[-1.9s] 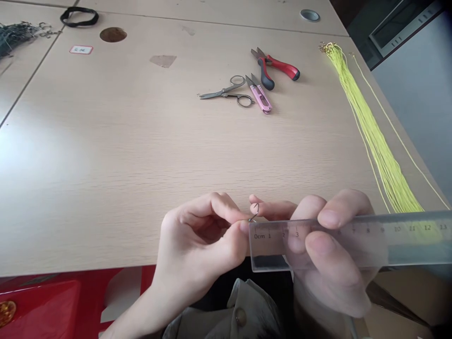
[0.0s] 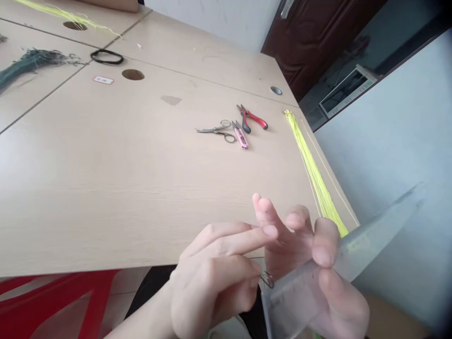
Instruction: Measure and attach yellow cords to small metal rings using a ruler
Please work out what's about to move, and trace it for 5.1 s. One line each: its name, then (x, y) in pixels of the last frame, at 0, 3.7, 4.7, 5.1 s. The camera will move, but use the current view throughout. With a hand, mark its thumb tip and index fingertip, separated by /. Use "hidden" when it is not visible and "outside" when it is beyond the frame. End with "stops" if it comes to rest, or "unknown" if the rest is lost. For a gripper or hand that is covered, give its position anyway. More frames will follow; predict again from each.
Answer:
clear plastic ruler: (353, 256) hidden (302, 250) (296, 247)
small metal hook ring: (268, 279) (198, 257) (224, 220) (228, 222)
left hand: (248, 255)/(256, 281) (198, 268)/(205, 288) (226, 227)/(220, 238) (226, 228)/(228, 232)

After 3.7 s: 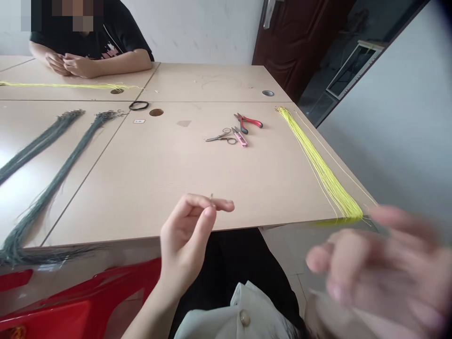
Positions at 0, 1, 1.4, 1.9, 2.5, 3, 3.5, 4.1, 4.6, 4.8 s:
clear plastic ruler: hidden (278, 195) (274, 194) (275, 194) (272, 192) stops
small metal hook ring: (212, 199) (230, 192) (234, 193) stops
left hand: (213, 205)/(217, 211) (232, 196)/(229, 203) (233, 198)/(233, 198) (233, 198)/(234, 200) (234, 198)/(235, 201) (234, 199)/(236, 200) (234, 201)/(236, 202) stops
right hand: (401, 304)/(407, 319) (257, 203)/(264, 203) (256, 200)/(263, 202) stops

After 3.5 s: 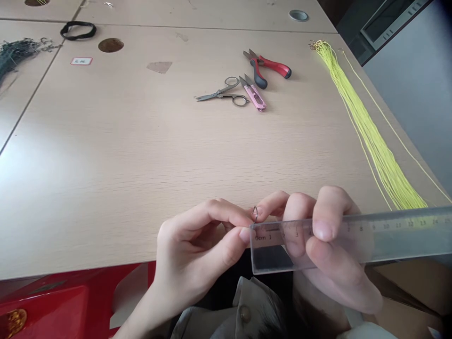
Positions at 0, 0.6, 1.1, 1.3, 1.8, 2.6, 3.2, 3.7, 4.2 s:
clear plastic ruler: (362, 238) (357, 237) stops
left hand: (253, 229)/(260, 238) (250, 232)/(257, 236) (250, 232)/(256, 238) (248, 230)/(258, 237) (250, 231)/(258, 238) (245, 235)/(257, 238) (245, 234)/(257, 238) (246, 233)/(257, 237) (253, 234)/(261, 239)

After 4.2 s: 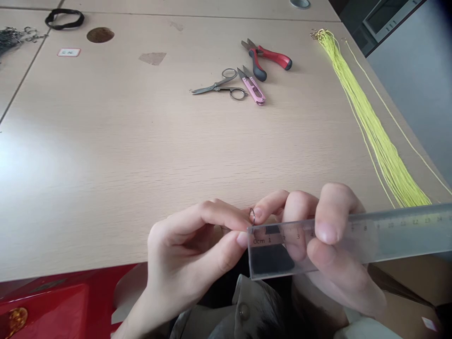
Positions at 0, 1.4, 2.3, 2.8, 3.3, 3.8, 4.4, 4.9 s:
right hand: (317, 248)/(338, 249) (319, 246)/(336, 246) (316, 248)/(345, 262) (313, 239)/(338, 251) (316, 239)/(341, 246) (313, 239)/(337, 246) (319, 242)/(339, 246) (314, 237)/(341, 246)

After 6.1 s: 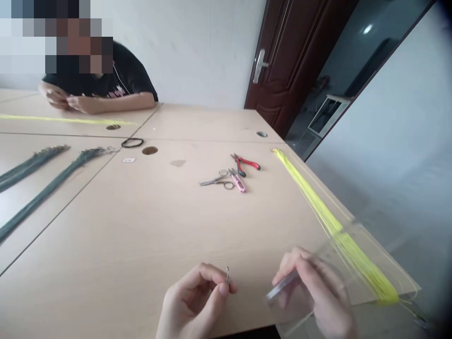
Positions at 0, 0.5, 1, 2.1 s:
clear plastic ruler: (326, 273) (292, 220) (279, 224) (258, 220)
small metal hook ring: (228, 275) (229, 277) (230, 279) (239, 284)
right hand: (295, 256)/(282, 281) (278, 243)/(298, 259) (274, 243)/(304, 260) (241, 284)/(242, 294)

